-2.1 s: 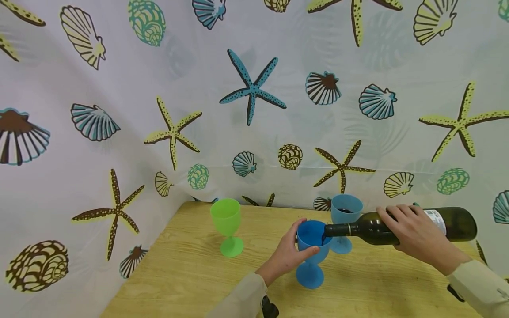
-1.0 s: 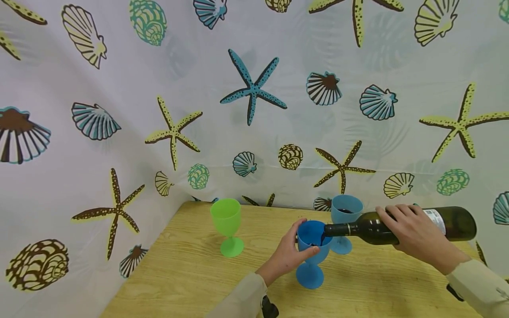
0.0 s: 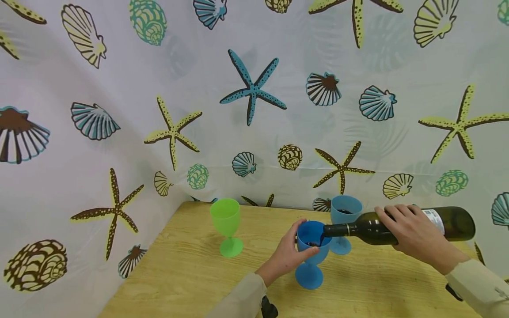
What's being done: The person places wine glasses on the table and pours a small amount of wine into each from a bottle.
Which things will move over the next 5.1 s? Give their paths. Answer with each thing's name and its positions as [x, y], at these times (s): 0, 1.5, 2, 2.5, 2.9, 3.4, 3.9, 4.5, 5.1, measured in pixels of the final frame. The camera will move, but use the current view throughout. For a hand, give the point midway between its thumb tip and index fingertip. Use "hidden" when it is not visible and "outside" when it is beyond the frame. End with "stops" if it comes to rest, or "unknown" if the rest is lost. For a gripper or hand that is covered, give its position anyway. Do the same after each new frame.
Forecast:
dark green wine bottle: [405, 226] [403, 225] [403, 224] [402, 225] [401, 226] [401, 228] [396, 240] [392, 247] [394, 244]

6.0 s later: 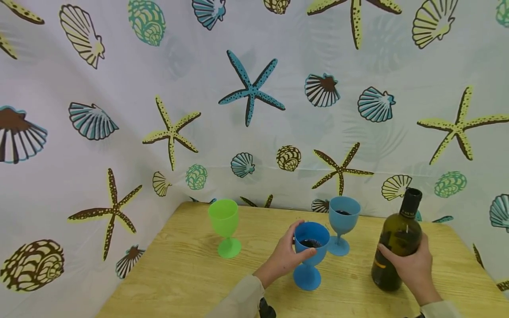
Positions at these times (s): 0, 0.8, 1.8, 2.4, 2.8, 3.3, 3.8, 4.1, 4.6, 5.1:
dark green wine bottle: [397, 244] [387, 246] stops
bright blue plastic goblet: [310, 253] [310, 253] [304, 216] [307, 215] stops
green plastic goblet: [225, 226] [225, 226] [225, 226] [225, 226] [225, 226] [225, 226] [225, 226] [225, 226] [225, 226] [250, 235]
left hand: [290, 224] [291, 224] [284, 195] [287, 195] [285, 196] [263, 195] [222, 195] [216, 199] [212, 204] [234, 211]
right hand: [368, 226] [359, 229] stops

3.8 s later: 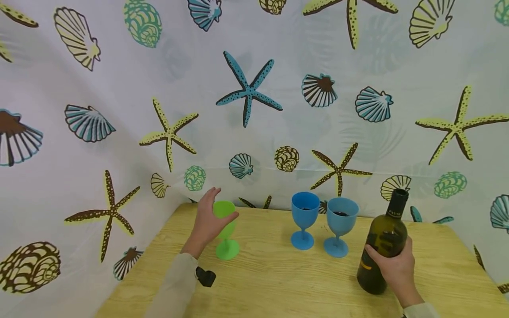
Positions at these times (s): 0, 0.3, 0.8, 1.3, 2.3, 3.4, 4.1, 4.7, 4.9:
dark green wine bottle: [384, 246] [384, 247] [384, 246] [384, 246] [370, 247] [376, 244] [393, 245] [401, 240] [403, 238]
green plastic goblet: [225, 228] [225, 228] [222, 227] [247, 236] [299, 250] [316, 253] stops
left hand: [219, 196] [214, 200] [209, 205] [232, 212] [281, 223] [296, 225] stops
right hand: [357, 228] [356, 228] [356, 227] [355, 227] [342, 229] [346, 231] [350, 231] [355, 229] [358, 228]

